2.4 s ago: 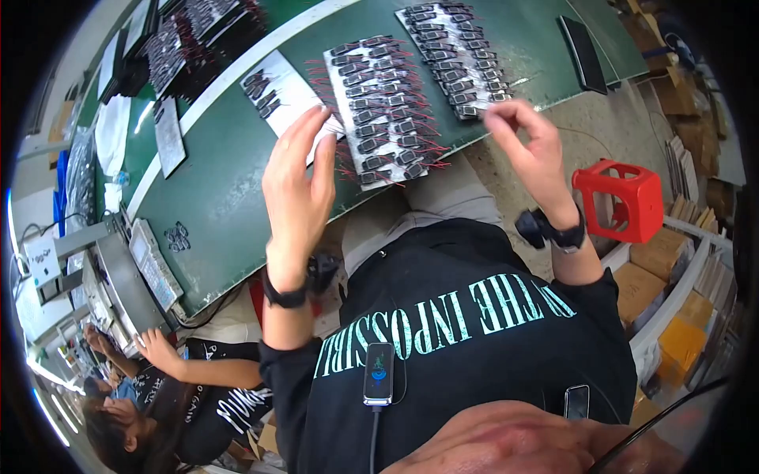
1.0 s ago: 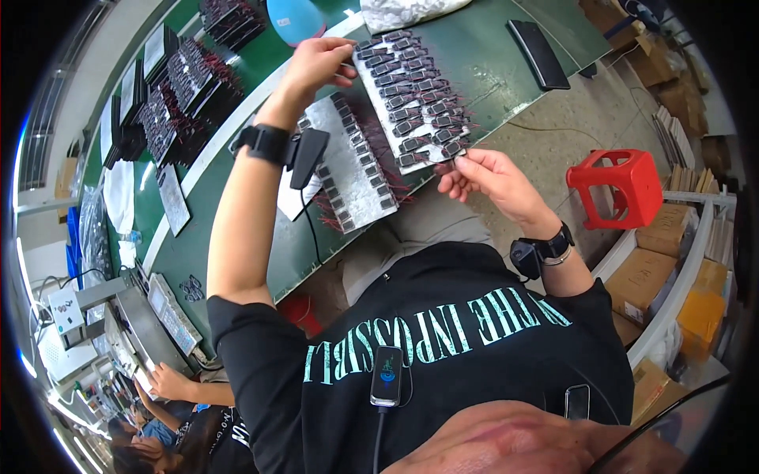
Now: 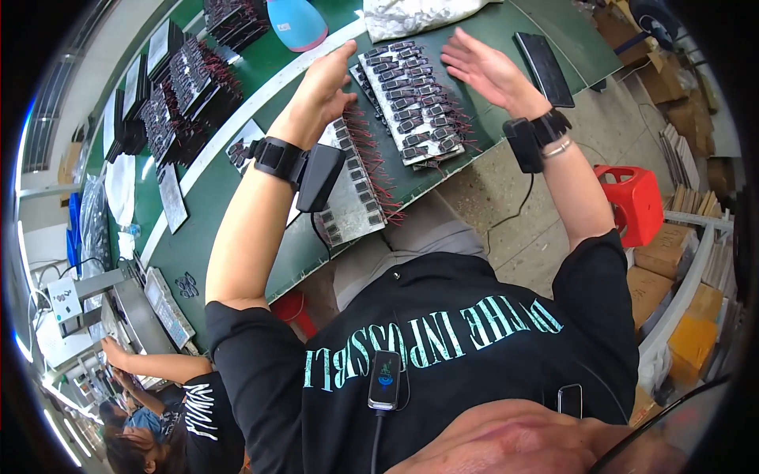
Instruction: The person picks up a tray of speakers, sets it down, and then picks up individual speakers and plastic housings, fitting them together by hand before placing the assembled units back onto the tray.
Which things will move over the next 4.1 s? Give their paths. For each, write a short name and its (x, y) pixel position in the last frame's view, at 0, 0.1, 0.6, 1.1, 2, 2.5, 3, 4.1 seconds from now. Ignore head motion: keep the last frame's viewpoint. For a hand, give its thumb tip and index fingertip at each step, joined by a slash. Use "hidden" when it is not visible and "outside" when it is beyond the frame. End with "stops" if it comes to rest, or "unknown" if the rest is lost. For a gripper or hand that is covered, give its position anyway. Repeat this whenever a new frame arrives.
metal tray filled with assembled speakers: (412, 104) (412, 104) (412, 102) (415, 100) (403, 119) stops
small wired speaker: hidden hidden hidden hidden hidden (336, 111) (372, 84) (309, 197)
black plastic housing: hidden hidden hidden hidden hidden hidden (198, 291) (220, 266)
left hand: (357, 42)/(343, 52) (361, 41)/(349, 50) (365, 41)/(364, 48) (364, 38)/(387, 42) (373, 118)/(351, 88) (246, 248)/(244, 231) (204, 297)/(202, 293) (227, 268)/(219, 266)
right hand: (462, 31)/(451, 41) (444, 29)/(433, 43) (437, 33)/(400, 55) (408, 28)/(387, 45) (469, 69)/(460, 44) (350, 102)/(342, 94) (373, 77)/(363, 72) (313, 193)/(309, 186)

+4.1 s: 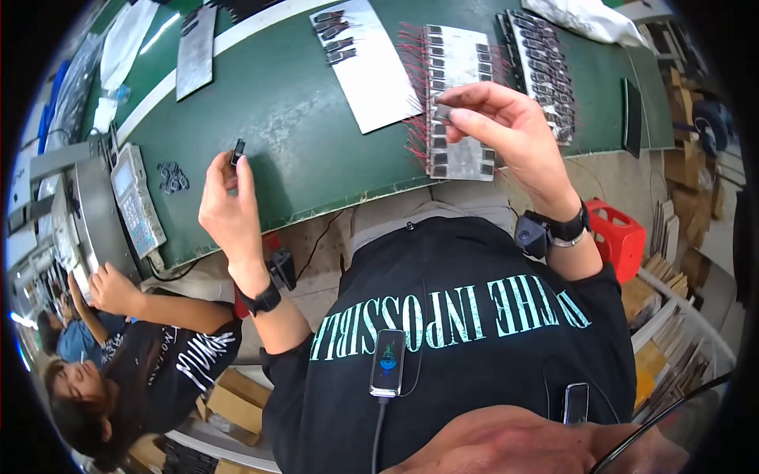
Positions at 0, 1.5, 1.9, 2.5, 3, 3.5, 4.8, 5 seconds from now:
small wired speaker: (442, 113) (425, 157) (424, 157) (429, 158) (381, 83) (347, 71) stops
black plastic housing: (238, 152) (420, 157) (421, 161) (426, 160) (375, 84) (340, 74) stops
bunch of black plastic housings: (172, 178) (172, 178) (172, 178) (172, 178) (172, 178) (172, 178) (280, 132) (272, 118)
left hand: (247, 157)/(234, 152) (420, 167)/(417, 137) (418, 168)/(415, 146) (419, 164)/(418, 149) (363, 84)/(361, 80) (337, 65)/(326, 63) (283, 141)/(262, 123) (308, 131)/(293, 121)
right hand: (460, 113)/(446, 101) (442, 159)/(434, 149) (442, 157)/(436, 148) (437, 162)/(433, 142) (510, 109)/(507, 78) (504, 55)/(502, 45) (493, 139)/(481, 132) (487, 143)/(474, 133)

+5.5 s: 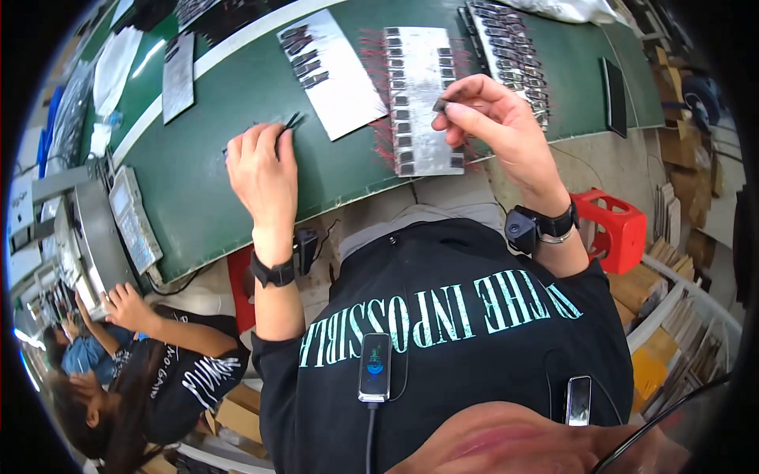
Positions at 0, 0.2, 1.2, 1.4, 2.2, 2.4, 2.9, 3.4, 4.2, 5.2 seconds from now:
small wired speaker: (440, 105) (459, 100) (375, 121) (379, 120) (390, 136) (391, 134) (334, 98) (335, 80) stops
black plastic housing: hidden (303, 136) (366, 125) (372, 123) (387, 138) (387, 137) (327, 99) (327, 83) stops
small wired speaker: hidden hidden hidden hidden hidden hidden (452, 65) (438, 44) (424, 81) (413, 146)
black plastic housing: hidden hidden hidden hidden hidden hidden hidden hidden (325, 142) (358, 162)
bunch of black plastic housings: (267, 133) (250, 160) stops
left hand: (291, 136)/(282, 127) (296, 149)/(289, 138) (356, 145)/(341, 123) (360, 148)/(349, 126) (378, 163)/(377, 141) (380, 162)/(380, 143) (316, 104)/(309, 98) (307, 94)/(295, 90) (312, 153)/(305, 146) (345, 172)/(339, 157)
right hand: (456, 108)/(443, 99) (467, 104)/(455, 94) (384, 129)/(375, 116) (387, 132)/(380, 121) (398, 147)/(394, 138) (396, 152)/(392, 139) (462, 77)/(454, 56) (444, 45)/(440, 36) (437, 83)/(426, 73) (423, 152)/(413, 140)

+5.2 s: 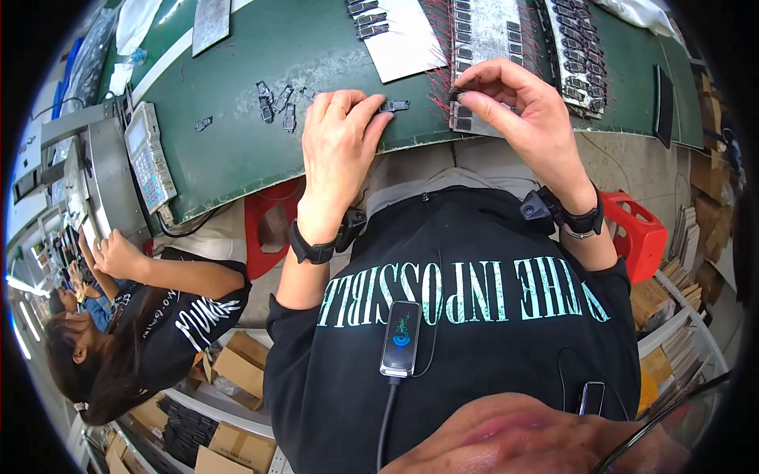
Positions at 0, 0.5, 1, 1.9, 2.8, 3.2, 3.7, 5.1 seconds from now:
small wired speaker: (457, 92) (426, 92) (436, 126) (426, 94) (434, 85) (431, 79) (447, 91) (443, 100)
black plastic housing: (395, 105) (417, 93) (428, 123) (421, 96) (429, 87) (426, 81) (439, 91) (437, 101)
left hand: (380, 114)/(375, 98) (419, 109)/(414, 84) (425, 137)/(427, 113) (411, 101)/(416, 80) (419, 93)/(421, 73) (419, 86)/(419, 70) (433, 98)/(432, 84) (430, 107)/(428, 95)
right hand: (467, 100)/(457, 87) (441, 98)/(436, 86) (447, 126)/(443, 118) (436, 90)/(430, 84) (447, 78)/(439, 76) (448, 83)/(447, 72) (467, 106)/(465, 93) (459, 99)/(463, 88)

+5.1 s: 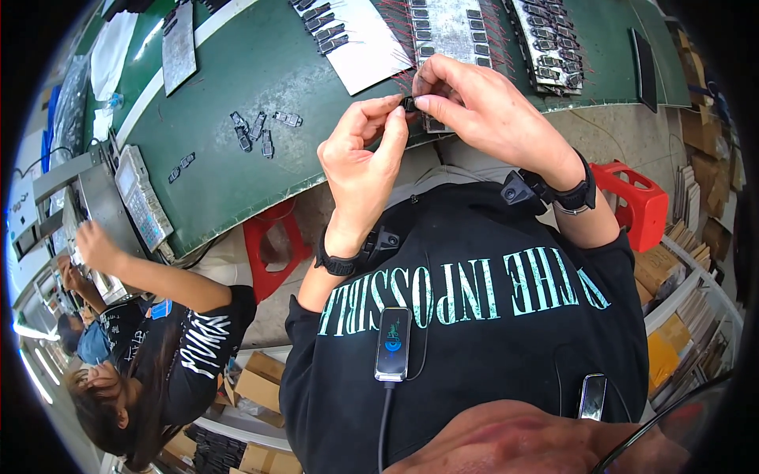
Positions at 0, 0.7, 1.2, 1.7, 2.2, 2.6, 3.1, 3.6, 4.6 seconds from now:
small wired speaker: (410, 104) (398, 95) (423, 52) outside stops
black plastic housing: (407, 105) (395, 97) (417, 28) outside stops
small wired speaker: hidden hidden hidden hidden (465, 11) (416, 42) (375, 33) (370, 39) (449, 4)
black plastic housing: hidden hidden hidden hidden (277, 114) (292, 81) (369, 37) (365, 40) (442, 4)
left hand: (398, 114)/(395, 101) (388, 107)/(385, 94) (386, 110)/(383, 94) (327, 121)/(327, 109) (273, 125)/(276, 108) (290, 91)/(289, 67) (359, 36)/(369, 21) (355, 39)/(365, 26) (378, 44)/(364, 16)
right hand: (426, 101)/(429, 88) (411, 93)/(410, 79) (442, 49)/(437, 34) outside (468, 6)/outside (428, 40)/(415, 28) (393, 26)/(386, 20) (382, 32)/(380, 25) outside

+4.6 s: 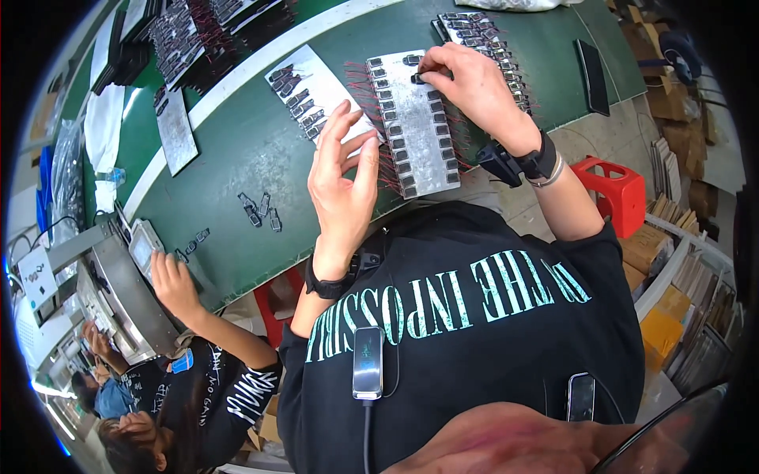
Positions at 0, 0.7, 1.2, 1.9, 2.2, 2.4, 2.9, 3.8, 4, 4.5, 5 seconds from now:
small wired speaker: (422, 78) (438, 64) stops
black plastic housing: (416, 79) (431, 64) stops
small wired speaker: hidden hidden (452, 95) (403, 119) (346, 151) (356, 147) (365, 149) (375, 161) (372, 158) (368, 155) (396, 141)
black plastic housing: hidden hidden hidden (303, 197) (344, 152) (352, 148) (361, 152) (372, 162) (369, 160) (365, 157) (392, 142)
bunch of black plastic housings: (260, 210) (286, 196) (306, 185) (290, 183) stops
left hand: (371, 141)/(357, 114) (296, 196)/(267, 177) (328, 194)/(285, 168) (308, 207)/(292, 204) (345, 163)/(337, 148) (345, 156)/(345, 140) (353, 157)/(357, 142) unknown
right hand: (429, 76)/(429, 66) (450, 85)/(445, 72) (458, 94)/(456, 83) (418, 121)/(405, 107) (359, 151)/(349, 142) (369, 144)/(359, 136) (375, 142)/(368, 140) (382, 151)/(380, 139) (379, 151)/(374, 138) (379, 154)/(367, 137) (410, 141)/(400, 132)

